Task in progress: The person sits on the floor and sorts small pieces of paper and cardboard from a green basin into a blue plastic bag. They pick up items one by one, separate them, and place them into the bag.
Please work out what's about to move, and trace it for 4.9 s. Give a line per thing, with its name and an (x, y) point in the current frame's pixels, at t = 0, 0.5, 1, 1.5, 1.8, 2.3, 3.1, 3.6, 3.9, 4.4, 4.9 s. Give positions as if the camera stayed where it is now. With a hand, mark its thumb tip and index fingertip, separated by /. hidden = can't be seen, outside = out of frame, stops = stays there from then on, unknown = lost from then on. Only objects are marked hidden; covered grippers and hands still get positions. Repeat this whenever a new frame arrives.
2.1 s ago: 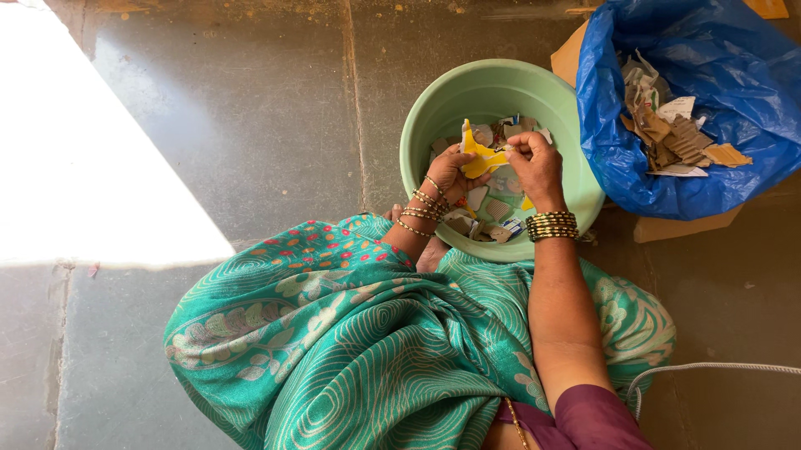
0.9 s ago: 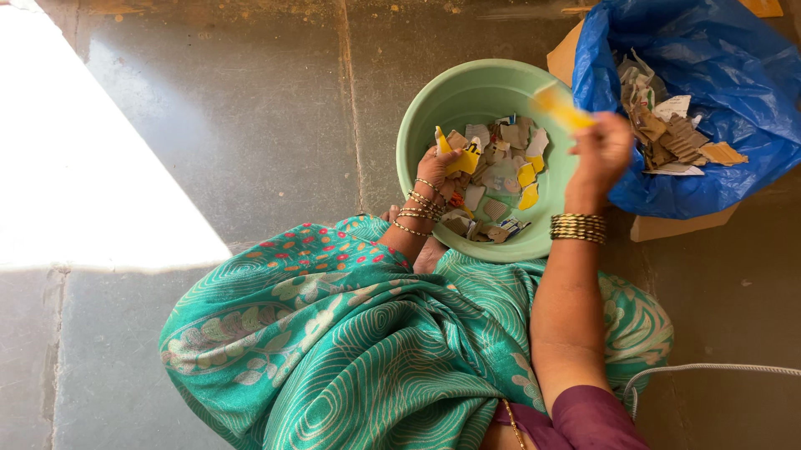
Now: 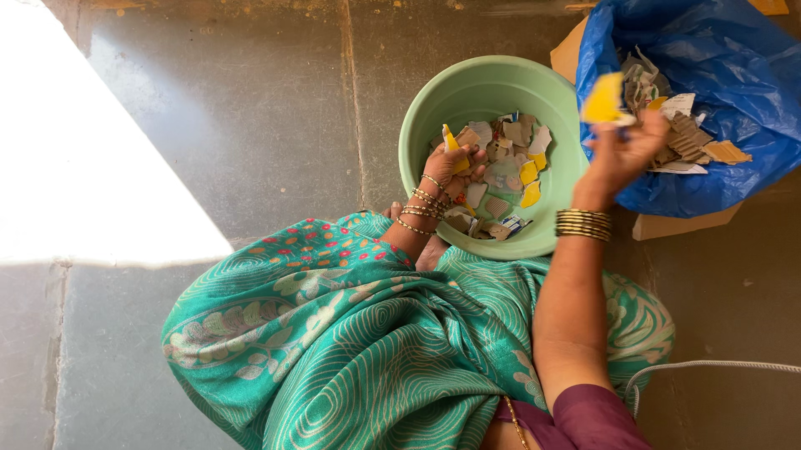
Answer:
pointed yellow cardboard scrap: (451, 141) (475, 154) (488, 146) (494, 141) (490, 139) (486, 136) hidden hidden hidden hidden hidden
yellow printed cardboard scrap: (603, 99) (654, 127) (654, 127) (654, 127) (654, 127) (654, 127) hidden hidden hidden hidden hidden
small brown cardboard piece: hidden (492, 159) (509, 148) (510, 144) (515, 138) (647, 110) stops
left hand: (466, 147)/(465, 141) (482, 175)/(491, 150) (486, 174)/(492, 153) (482, 158)/(484, 152) (476, 155)/(476, 151) (472, 152)/(473, 151) (444, 138)/(440, 129) (436, 132)/(431, 127) (435, 130)/(434, 125) stops
right hand: (607, 123)/(645, 111) (506, 152)/(510, 133) (516, 148)/(521, 133) (523, 145)/(522, 135) (533, 145)/(533, 133) (572, 127)/(582, 119) (624, 121)/(657, 106) (477, 168)/(482, 152) (445, 189)/(447, 168) (442, 177)/(452, 159) (438, 206)/(429, 184)

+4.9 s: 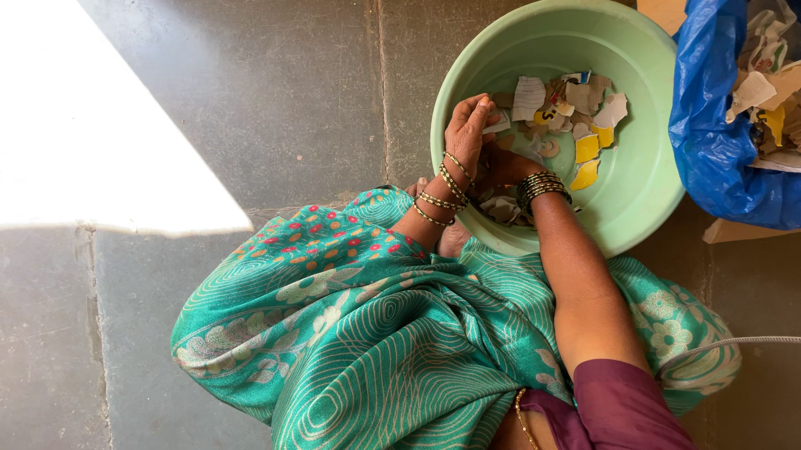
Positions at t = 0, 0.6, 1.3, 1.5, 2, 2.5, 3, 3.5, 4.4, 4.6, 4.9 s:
handful of cardboard scraps: hidden hidden (569, 130) (546, 123) (524, 160) stops
flat tan cardboard piece: hidden hidden hidden hidden hidden (548, 146) (554, 147) outside hidden hidden hidden
brown corrugated strip: hidden hidden hidden hidden hidden hidden hidden hidden (560, 141) (659, 112) hidden
left hand: (484, 102)/(487, 96) (486, 104)/(491, 102) (510, 113)/(502, 99) (518, 127)/(534, 117) (511, 134)/(534, 119) (517, 138)/(530, 113) (519, 142)/(530, 117) (512, 145)/(519, 117) (505, 132)/(530, 123) stops
right hand: (476, 192)/(469, 162) (473, 205)/(468, 179) (555, 126)/(592, 86) (536, 138)/(559, 93) (549, 187)/(553, 129) (555, 166)/(569, 137) (556, 160)/(574, 124) (754, 152)/outside (585, 150)/(586, 136) (692, 130)/(701, 111) (698, 135)/(723, 114)

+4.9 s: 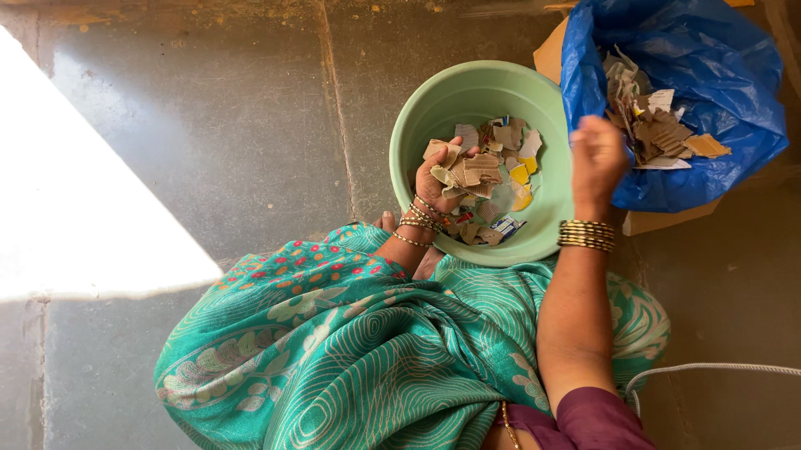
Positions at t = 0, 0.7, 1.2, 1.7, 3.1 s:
brown corrugated cardboard piece: (482, 169) (486, 167) (637, 128) (637, 128) hidden
left hand: (444, 148)/(460, 140) (443, 148)/(456, 140) (449, 145)/(470, 140) (451, 146)/(476, 145) (454, 158)/(465, 140)
right hand: (578, 131)/(590, 116) (499, 160)/(504, 137) (551, 133)/(563, 117) (474, 155)/(483, 134) (489, 162)/(484, 143)

